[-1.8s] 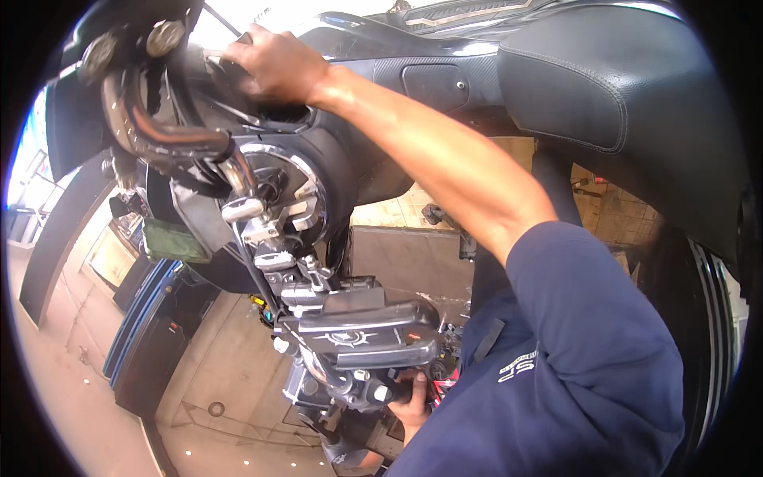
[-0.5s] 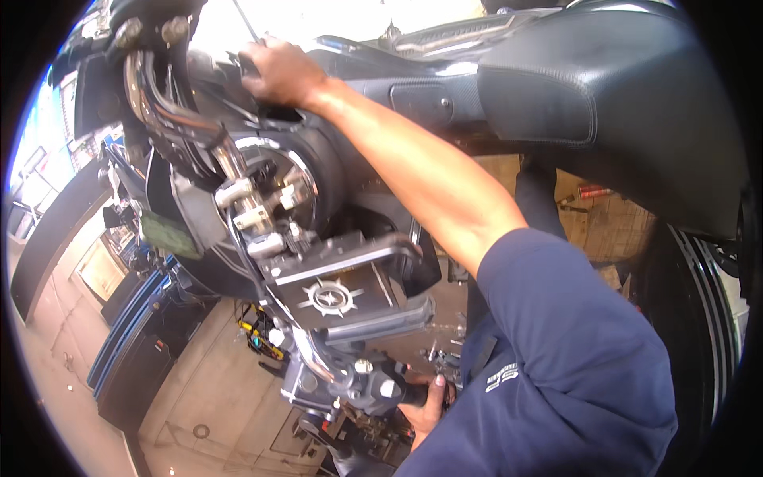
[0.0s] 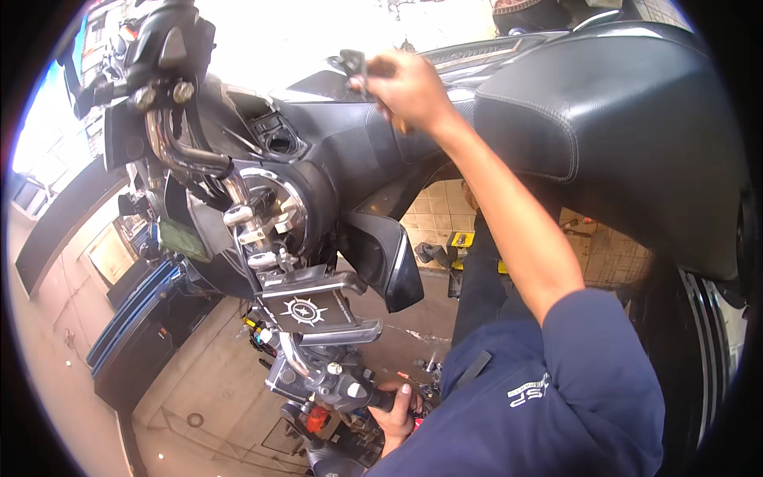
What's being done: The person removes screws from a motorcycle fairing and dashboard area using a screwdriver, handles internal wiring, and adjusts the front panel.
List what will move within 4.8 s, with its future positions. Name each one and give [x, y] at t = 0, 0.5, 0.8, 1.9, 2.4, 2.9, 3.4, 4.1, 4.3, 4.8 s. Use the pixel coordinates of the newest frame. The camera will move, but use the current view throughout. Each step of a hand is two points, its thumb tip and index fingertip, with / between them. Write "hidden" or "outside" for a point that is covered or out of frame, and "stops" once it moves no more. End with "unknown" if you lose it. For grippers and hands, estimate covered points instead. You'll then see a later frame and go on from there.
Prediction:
orange-handled screwdriver: [401, 86] [463, 127] [436, 125] [556, 17] [560, 25] [570, 28] [565, 25] [558, 24] [562, 26] [567, 21]
small black plastic cover: [354, 68] [416, 188] [369, 231] [171, 311] hidden hidden hidden hidden hidden hidden
left hand: [405, 386]/[405, 391] [402, 383]/[400, 386] [411, 406]/[394, 410] [156, 338]/[158, 337] [184, 225]/[177, 219] [114, 175]/[101, 157] [122, 147]/[79, 145] [91, 172]/[89, 143] [89, 164]/[86, 139] [124, 98]/[118, 92]
right hand: [356, 82]/[361, 79] [430, 186]/[418, 166] [403, 224]/[368, 199] [543, 48]/[531, 47] [536, 27]/[529, 30] [543, 30]/[532, 24] [544, 31]/[534, 25] [541, 38]/[531, 37] [545, 32]/[535, 35] [542, 7]/[530, 3]

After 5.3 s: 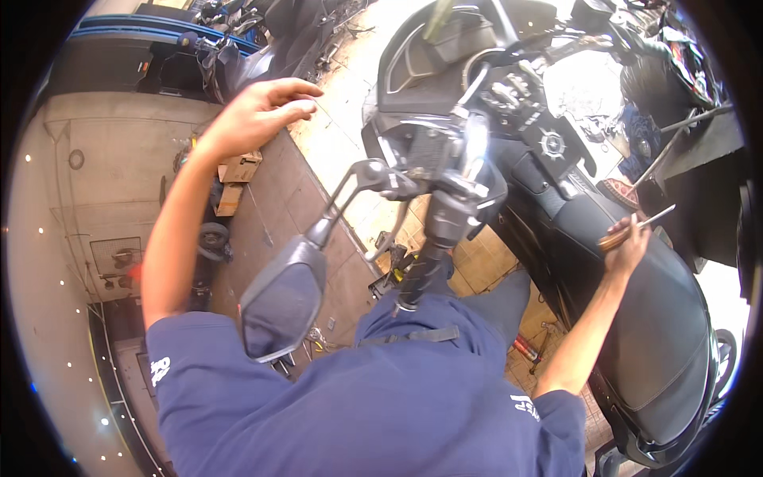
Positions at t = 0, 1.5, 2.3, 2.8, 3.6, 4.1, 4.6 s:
orange-handled screwdriver: [635, 228] [368, 215] [369, 190] [382, 159] [369, 156] [385, 154] [374, 159]
glossy black fairing trim panel: [411, 129] [457, 160] [435, 160] [432, 158] [433, 168] stops
left hand: [313, 106]/[324, 93] [408, 120]/[389, 128] [394, 118]/[369, 120] [391, 118]/[367, 120] [392, 123]/[376, 127] [391, 128]/[371, 130] [381, 130]/[365, 126]
right hand: [633, 213]/[632, 213] [380, 190]/[389, 189] [386, 170]/[397, 170] [392, 153]/[395, 162] [374, 150]/[386, 152] stops

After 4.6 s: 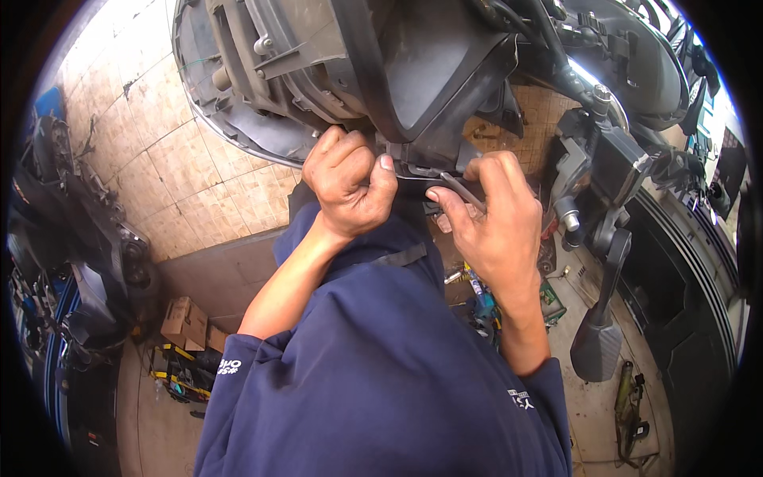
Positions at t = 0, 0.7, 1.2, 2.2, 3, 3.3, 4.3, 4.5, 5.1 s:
orange-handled screwdriver: [472, 199] [496, 140] [510, 168] [491, 161] [475, 214] [471, 224] [343, 181] [240, 198] [88, 78]
glossy black fairing trim panel: [459, 119] [449, 122] [452, 114] [460, 115] [443, 101] [451, 129] [466, 118] [466, 118] hidden
left hand: [385, 158]/[360, 178] [390, 167]/[376, 180] [399, 173]/[381, 183] [422, 153]/[409, 162] [365, 134]/[369, 153] [395, 160]/[395, 180] [211, 290]/[202, 270] [167, 287]/[162, 269] [48, 177]/[51, 168]
right hand: [444, 193]/[475, 177] [446, 152]/[471, 173] [469, 136]/[482, 156] [459, 136]/[460, 154] [421, 225]/[423, 209] [445, 234]/[434, 227] [354, 197]/[355, 191] [256, 216]/[255, 203] [82, 91]/[90, 87]

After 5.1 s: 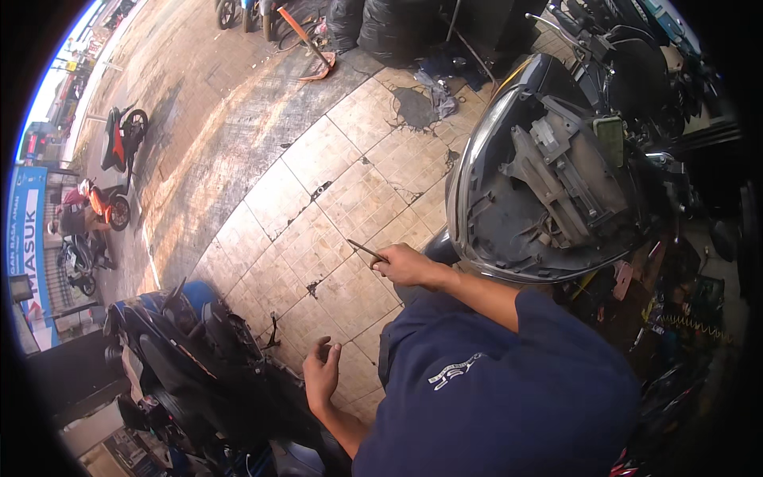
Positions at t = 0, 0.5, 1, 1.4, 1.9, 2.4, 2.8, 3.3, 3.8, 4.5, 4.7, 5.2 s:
orange-handled screwdriver: [379, 258] [525, 133] [527, 134] [522, 124] [530, 127] [524, 121] [521, 121] [525, 121] [556, 81] [599, 22] [582, 16] [541, 5]
chrome scooter handlebar with mirrors: [656, 143] [656, 143] [656, 143] [656, 143] [656, 143] [656, 143] [656, 143] [656, 143] [656, 143] [656, 143] [656, 143] [633, 141]
left hand: [339, 345]/[330, 338] [316, 166]/[316, 161] [370, 51]/[371, 57] [518, 55]/[519, 65] [549, 72]/[541, 97] [535, 81]/[539, 105] [541, 78]/[567, 87] [542, 88]/[556, 98] [555, 81]/[571, 84] [564, 103]/[561, 127] [574, 100]/[573, 127] [568, 118]/[564, 140]
right hand: [380, 268]/[381, 266] [522, 106]/[530, 112] [544, 110]/[539, 122] [529, 111]/[520, 120] [522, 98]/[515, 111] [517, 97]/[517, 113] [519, 95]/[519, 115] [522, 101]/[519, 111] [521, 105]/[531, 109] [579, 38]/[590, 37] [572, 15]/[579, 17] [574, 3]/[568, 2]

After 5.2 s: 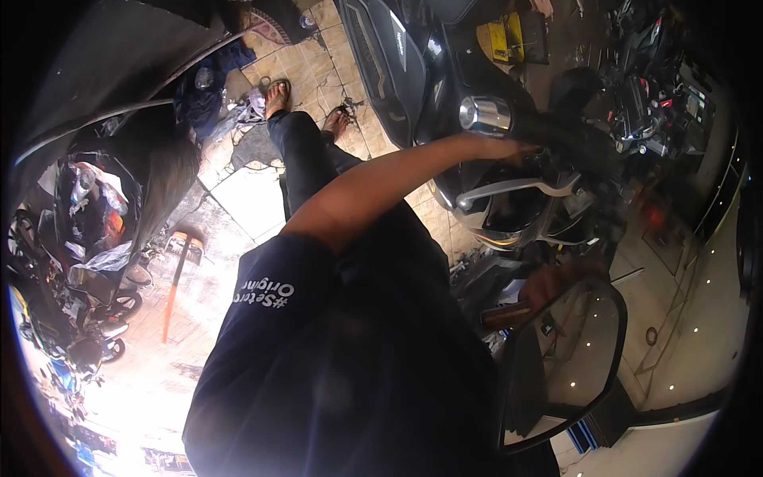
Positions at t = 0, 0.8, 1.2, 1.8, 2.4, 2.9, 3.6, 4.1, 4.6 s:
orange-handled screwdriver: [551, 303] [558, 336] [562, 331] [537, 332] [511, 332] [531, 297] [523, 280] [525, 272] [527, 269]
chrome scooter handlebar with mirrors: [608, 137] [591, 160] [587, 150] [589, 166] [590, 165] [597, 154] [595, 160] [589, 161] [589, 157]
left hand: [535, 163]/[529, 158] [463, 151]/[455, 150] [478, 161]/[472, 156] [493, 190]/[511, 173] [462, 163]/[457, 151] [469, 181]/[462, 168] [522, 206]/[522, 200] [510, 209]/[516, 196] [508, 209]/[513, 195]
right hand: [599, 305]/[593, 301] [610, 346]/[594, 334] [606, 341]/[596, 321] [548, 354]/[540, 344] [504, 356]/[520, 343] [551, 310]/[548, 308] [552, 285]/[550, 283] [551, 281]/[549, 277] [558, 283]/[556, 276]

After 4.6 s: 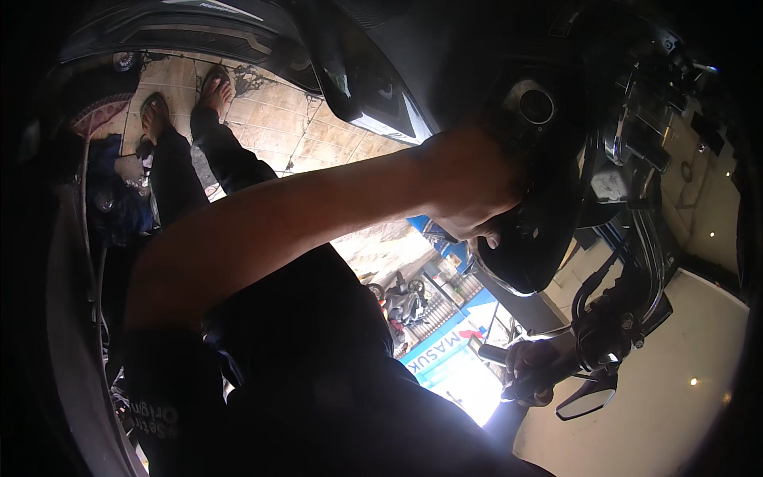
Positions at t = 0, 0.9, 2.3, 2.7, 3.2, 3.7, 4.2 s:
orange-handled screwdriver: [505, 358] [508, 358] [516, 362] [518, 358] [527, 352] stops
chrome scooter handlebar with mirrors: [638, 131] [643, 112] [634, 132] [633, 139] [622, 159] [608, 151] [623, 147]
left hand: [490, 227]/[496, 190] [471, 202]/[476, 168] [589, 144]/[553, 124] [547, 107]/[522, 99] outside/[555, 7] outside/[551, 12] outside/[515, 2]
right hand: [529, 395]/[539, 367] [530, 382]/[543, 347] [525, 375]/[546, 327] [524, 359]/[542, 306] [524, 346]/[538, 288] [521, 367]/[537, 304] [530, 366]/[544, 298]

